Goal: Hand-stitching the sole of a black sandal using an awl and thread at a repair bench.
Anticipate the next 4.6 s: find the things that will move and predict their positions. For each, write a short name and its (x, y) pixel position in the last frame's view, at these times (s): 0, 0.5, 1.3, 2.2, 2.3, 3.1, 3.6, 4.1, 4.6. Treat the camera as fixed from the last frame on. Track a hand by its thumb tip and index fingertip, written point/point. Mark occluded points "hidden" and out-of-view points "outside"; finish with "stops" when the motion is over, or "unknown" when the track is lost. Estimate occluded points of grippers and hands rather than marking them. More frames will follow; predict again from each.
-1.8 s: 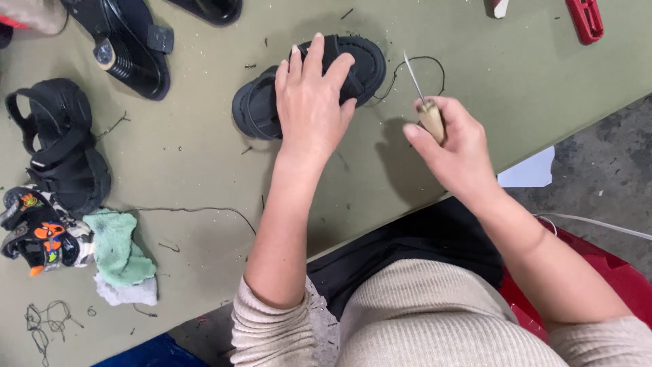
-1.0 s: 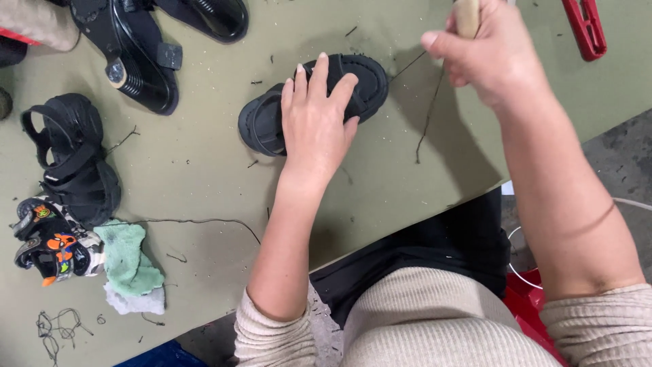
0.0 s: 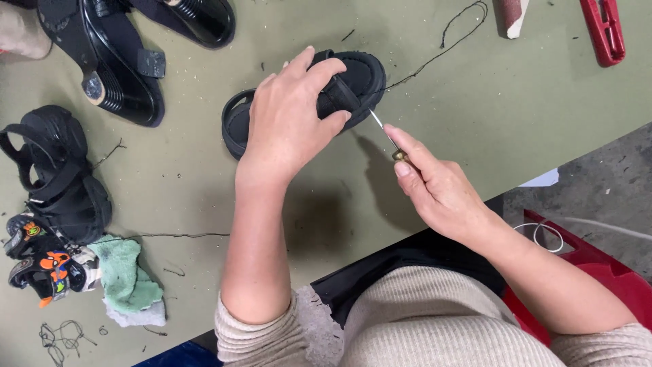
black sandal with stitched sole: (304, 106) (303, 106) (314, 122) (312, 116) (312, 116) (308, 118) (304, 119) (301, 113) (302, 110)
wooden-handled awl: (399, 154) (394, 148) (404, 158) (409, 157) (407, 156) (418, 91) (390, 53) (394, 48) (401, 154)
left hand: (340, 115)/(338, 73) (341, 117)/(338, 72) (322, 129)/(350, 95) (325, 134)/(344, 92) (325, 134)/(344, 92) (332, 143)/(339, 98) (323, 99)/(333, 100) (315, 107)/(330, 95) (314, 112)/(331, 91)
right hand: (401, 167)/(390, 127) (397, 159)/(382, 122) (406, 167)/(393, 133) (409, 170)/(404, 138) (408, 169)/(401, 138) (396, 105)/(409, 90) (375, 81)/(387, 61) (375, 72)/(382, 55) (404, 170)/(389, 128)

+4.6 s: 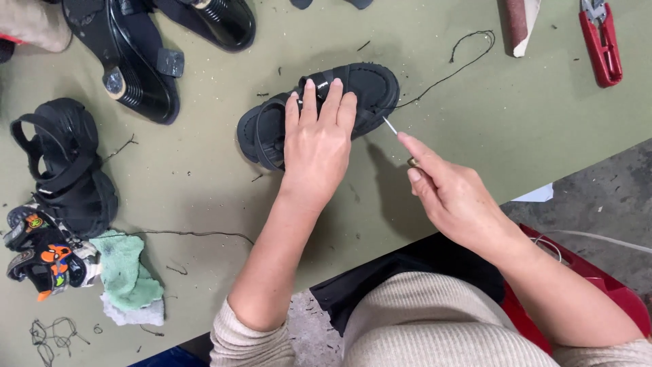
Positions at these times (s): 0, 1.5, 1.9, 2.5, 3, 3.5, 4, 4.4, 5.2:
wooden-handled awl: (413, 160) (417, 149) (409, 140) (415, 142) (417, 137) (418, 137) (409, 141) (409, 140) (408, 125)
left hand: (329, 117)/(347, 98) (342, 117)/(353, 94) (348, 113)/(358, 96) (349, 112)/(357, 97) (339, 117)/(356, 101) (342, 116)/(358, 103) (341, 117)/(358, 101) (343, 115)/(357, 102) (345, 130)/(353, 89)
right hand: (415, 176)/(402, 135) (430, 168)/(397, 135) (422, 157)/(400, 131) (417, 152)/(398, 128) (438, 149)/(401, 124) (423, 148)/(401, 124) (406, 150)/(394, 120) (408, 149)/(395, 121) (411, 131)/(391, 105)

